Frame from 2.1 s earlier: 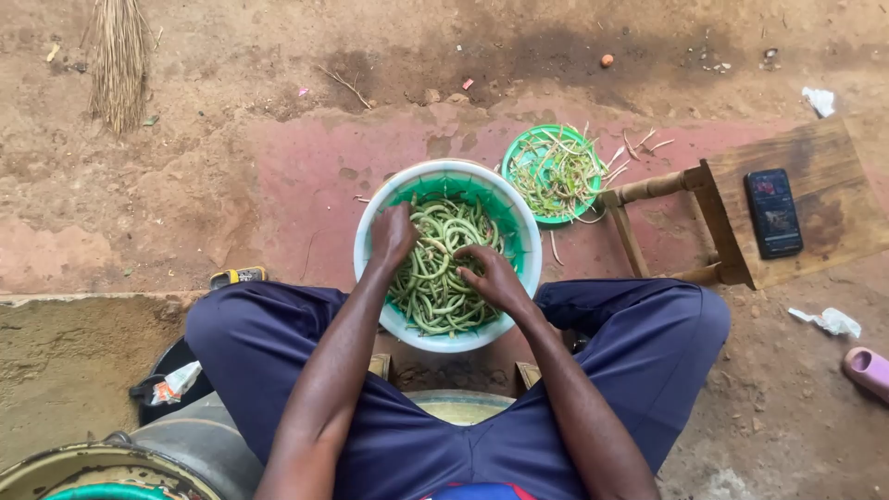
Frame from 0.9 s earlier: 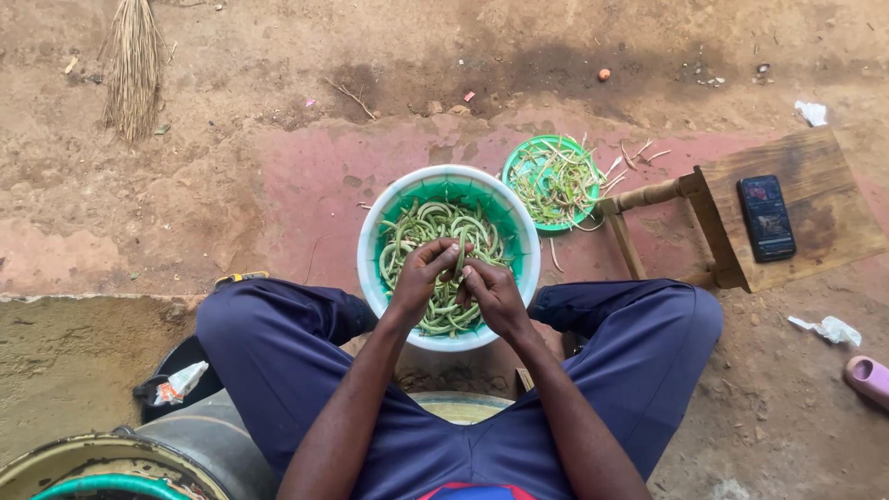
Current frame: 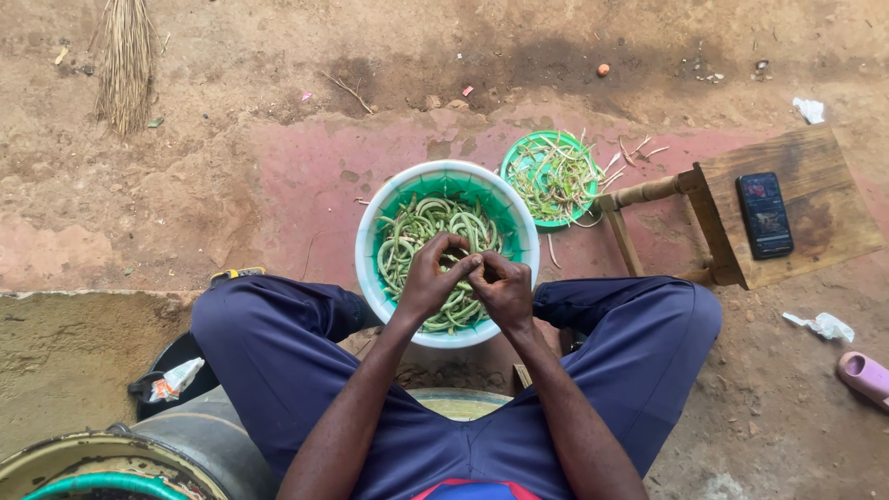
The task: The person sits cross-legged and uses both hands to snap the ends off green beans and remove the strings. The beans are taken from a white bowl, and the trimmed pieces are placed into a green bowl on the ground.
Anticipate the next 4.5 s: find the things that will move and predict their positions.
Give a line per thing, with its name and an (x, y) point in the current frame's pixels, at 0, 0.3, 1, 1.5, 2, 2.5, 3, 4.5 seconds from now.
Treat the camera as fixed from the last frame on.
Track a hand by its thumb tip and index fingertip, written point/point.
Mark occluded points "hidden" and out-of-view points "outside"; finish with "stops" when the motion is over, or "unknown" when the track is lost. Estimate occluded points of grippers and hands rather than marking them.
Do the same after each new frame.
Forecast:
left hand: (479, 255)/(469, 249) (475, 260)/(470, 259) (474, 269)/(467, 269) (475, 273)/(467, 274) (475, 271)/(466, 273) (467, 252)/(460, 259) stops
right hand: (483, 260)/(469, 270) (481, 265)/(474, 272) (479, 261)/(476, 264) (479, 261)/(477, 266) (483, 261)/(479, 264) (472, 263)/(467, 265) (471, 266)/(469, 268) (467, 259)/(466, 252)

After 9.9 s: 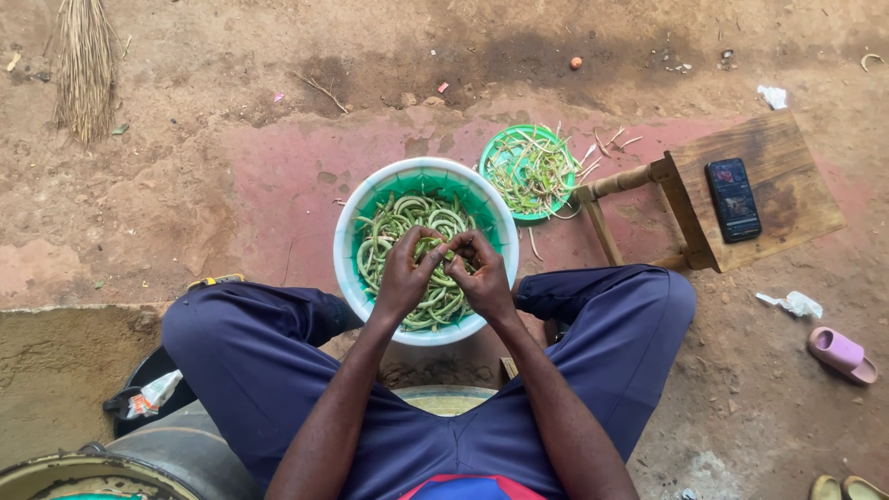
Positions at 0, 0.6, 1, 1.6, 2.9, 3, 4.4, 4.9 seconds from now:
left hand: (444, 244)/(441, 240) (446, 246)/(445, 233) (419, 233)/(418, 213) (438, 237)/(438, 241) (446, 248)/(447, 254) (446, 249)/(445, 254) (426, 240)/(432, 246) (433, 238)/(433, 238)
right hand: (453, 256)/(448, 247) (457, 246)/(453, 239) (421, 267)/(429, 251) (438, 257)/(440, 255) (449, 262)/(442, 255) (446, 261)/(441, 253) (438, 271)/(433, 263) (443, 247)/(438, 245)

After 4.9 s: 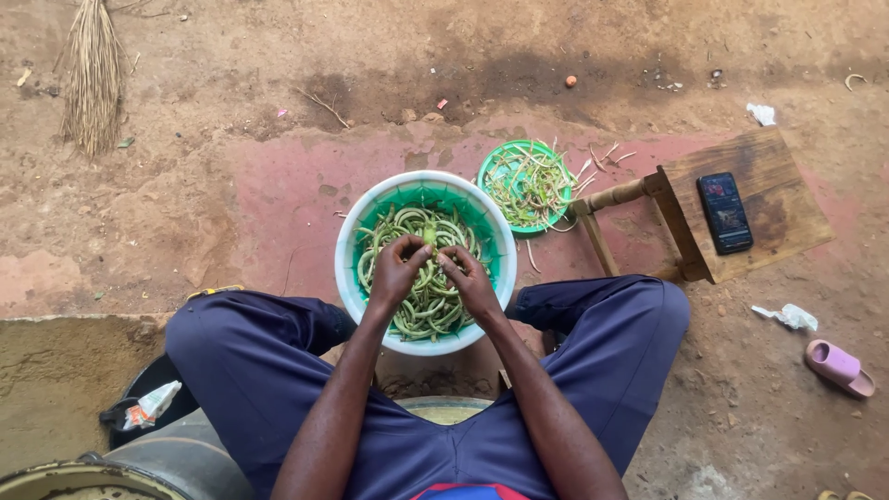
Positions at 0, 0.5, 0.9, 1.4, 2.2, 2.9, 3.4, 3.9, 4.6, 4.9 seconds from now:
green bean pod: (431, 240) (435, 247) (461, 227) hidden hidden hidden hidden hidden hidden hidden
left hand: (430, 248)/(430, 248) (431, 248)/(432, 249) (432, 242)/(437, 243) (424, 271)/(419, 250) (443, 248)/(442, 245) (446, 248)/(443, 255) (449, 253)/(446, 260) (447, 253)/(442, 259) (451, 257)/(446, 263) (457, 265)/(451, 263)
right hand: (440, 256)/(435, 254) (443, 264)/(431, 260) (462, 251)/(464, 241) (523, 214)/(525, 206) (446, 264)/(443, 252) (447, 261)/(439, 262) (452, 266)/(447, 271) stops

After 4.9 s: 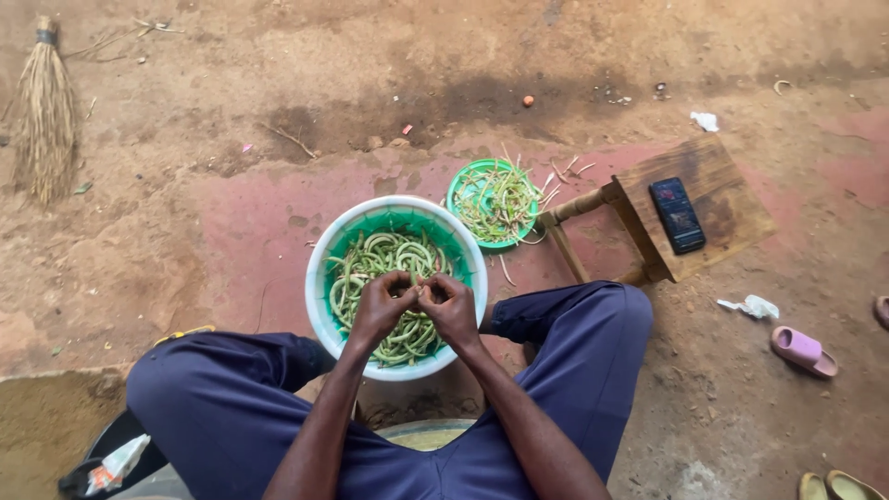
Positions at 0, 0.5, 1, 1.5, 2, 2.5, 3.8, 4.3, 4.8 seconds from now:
green bean pod: (417, 286) (409, 278) (416, 280) (408, 246) (410, 271) (407, 276) (409, 280) (410, 279) (396, 279)
left hand: (425, 286)/(420, 285) (411, 281)/(413, 278) (413, 278)/(409, 273) (377, 252)/(377, 242) (410, 266)/(405, 264) (399, 270)/(402, 278) (406, 277)/(401, 285) (407, 276)/(407, 282) (391, 268)/(392, 270)
right hand: (424, 289)/(421, 292) (415, 280)/(413, 285) (415, 279)/(417, 282) (410, 249)/(409, 253) (411, 271)/(410, 274) (415, 274)/(412, 269) (410, 281)/(407, 279) (418, 275)/(413, 276) (396, 285)/(398, 273)

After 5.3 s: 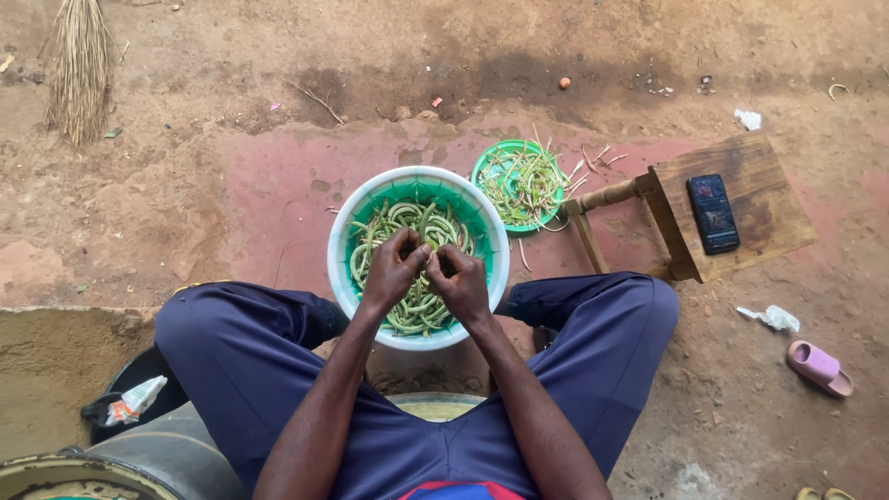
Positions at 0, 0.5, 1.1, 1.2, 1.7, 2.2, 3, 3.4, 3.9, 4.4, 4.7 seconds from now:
left hand: (426, 245)/(421, 253) (429, 251)/(422, 260) (427, 246)/(422, 251) (427, 246)/(422, 251) (431, 250)/(425, 257) (418, 241)/(417, 247) (410, 236)/(409, 243) (412, 236)/(411, 244) (405, 228)/(405, 233) (407, 238)/(399, 234) (424, 254)/(420, 239)
right hand: (432, 254)/(431, 267) (437, 252)/(433, 265) (433, 254)/(428, 252) (431, 258)/(428, 253) (434, 266)/(432, 261) (423, 263)/(416, 270) (428, 260)/(413, 265) (432, 269)/(418, 264) (427, 264)/(413, 262) (440, 270)/(423, 253) (439, 250)/(437, 228)

